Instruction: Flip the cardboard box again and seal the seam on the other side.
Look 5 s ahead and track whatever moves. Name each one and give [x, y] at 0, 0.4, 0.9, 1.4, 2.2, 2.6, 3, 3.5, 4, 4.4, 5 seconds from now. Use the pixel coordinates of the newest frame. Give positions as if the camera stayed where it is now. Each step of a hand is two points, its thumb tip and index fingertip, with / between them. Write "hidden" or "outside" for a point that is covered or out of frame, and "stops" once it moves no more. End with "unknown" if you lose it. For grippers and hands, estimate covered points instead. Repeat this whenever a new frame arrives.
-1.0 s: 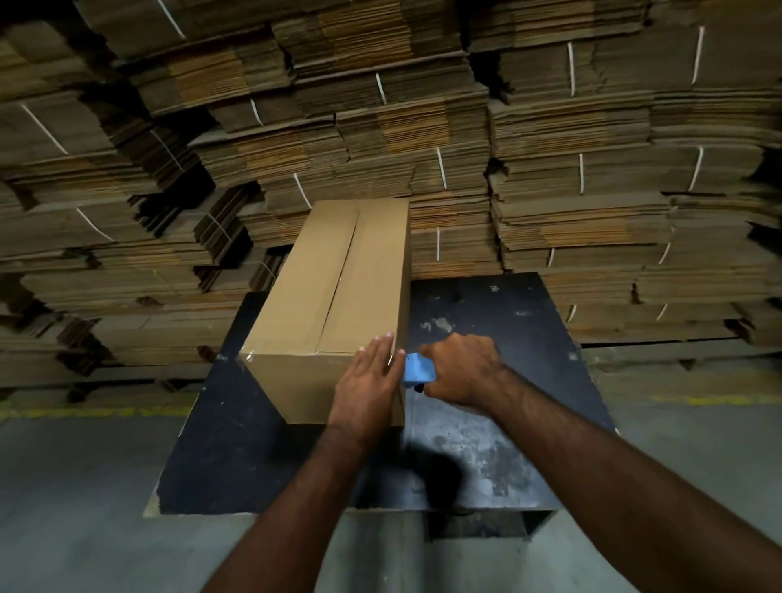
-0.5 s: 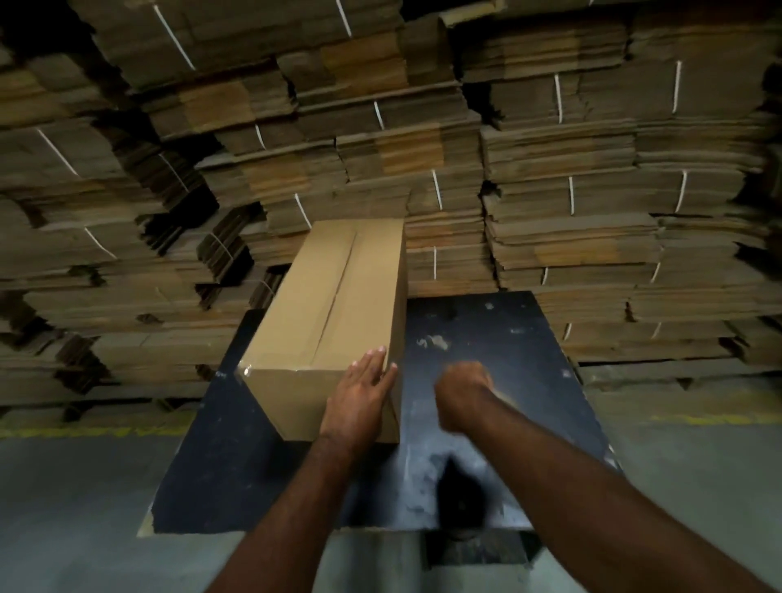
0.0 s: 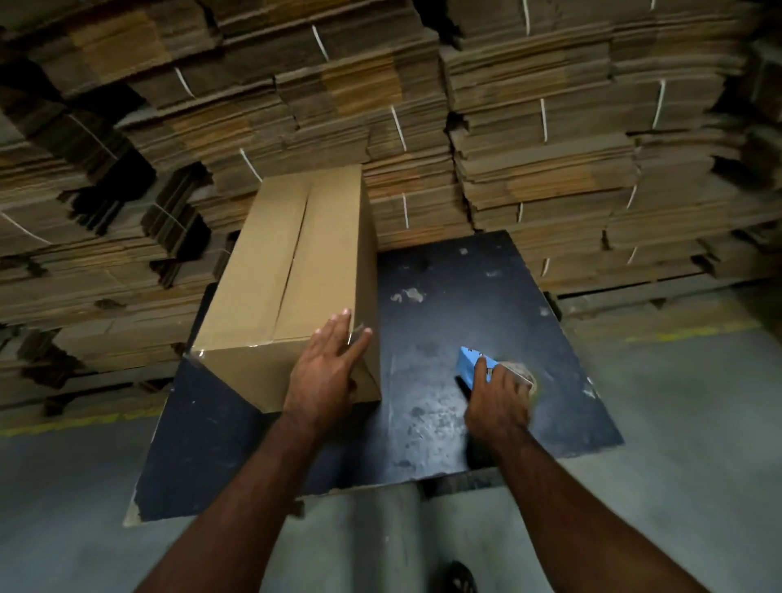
brown cardboard box: [293, 281] [287, 281] [267, 276] [229, 287] [222, 291] [233, 285] [229, 281] [241, 283] [255, 281] [255, 279] [270, 280]
blue tape dispenser: [499, 377] [500, 406] [482, 400] stops
left hand: [339, 391]/[365, 330] [344, 372]/[335, 297] [311, 367]/[311, 312] [176, 340]/[177, 328] [188, 360]/[196, 364] [187, 346]/[193, 355] [159, 347]/[175, 333] [203, 343]/[204, 312] [223, 344]/[232, 314] [236, 336]/[244, 311] [273, 339]/[272, 305]
right hand: [475, 410]/[485, 375] [421, 374]/[429, 359] [334, 308]/[343, 308] [242, 314]/[267, 290] [186, 341]/[203, 324] [191, 347]/[209, 324] [219, 355]/[218, 327] [222, 342]/[240, 314] [246, 340]/[258, 316] [251, 324]/[280, 299] [296, 323]/[309, 294]

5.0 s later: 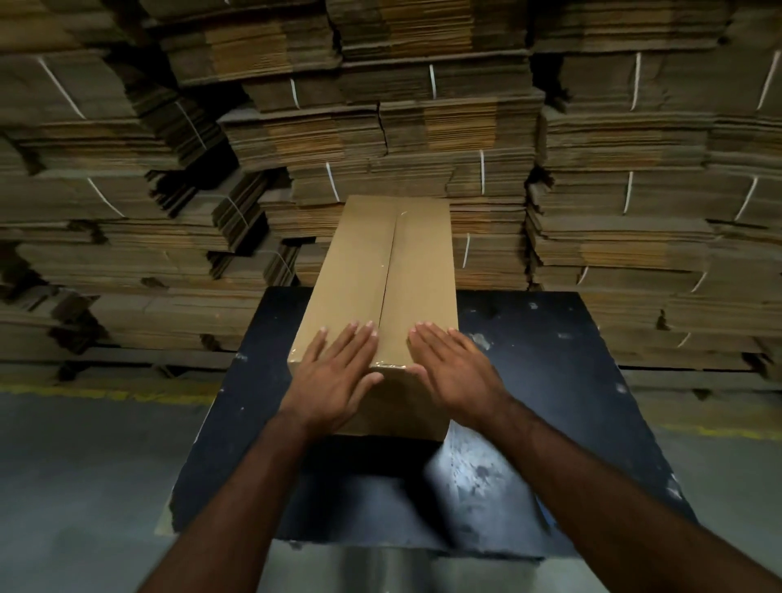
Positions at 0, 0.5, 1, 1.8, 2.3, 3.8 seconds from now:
brown cardboard box: [382, 308] [387, 309] [391, 299] [381, 290] [378, 295] [423, 339]
left hand: [375, 370]/[374, 333] [385, 373]/[385, 337] [463, 368]/[449, 343] [423, 390]/[434, 341] [418, 387]/[437, 339] [376, 378]/[342, 345]
right hand: [410, 360]/[413, 329] [452, 374]/[452, 338] [502, 380]/[490, 360] [459, 358]/[457, 344] [456, 349]/[453, 342] [488, 374]/[521, 347]

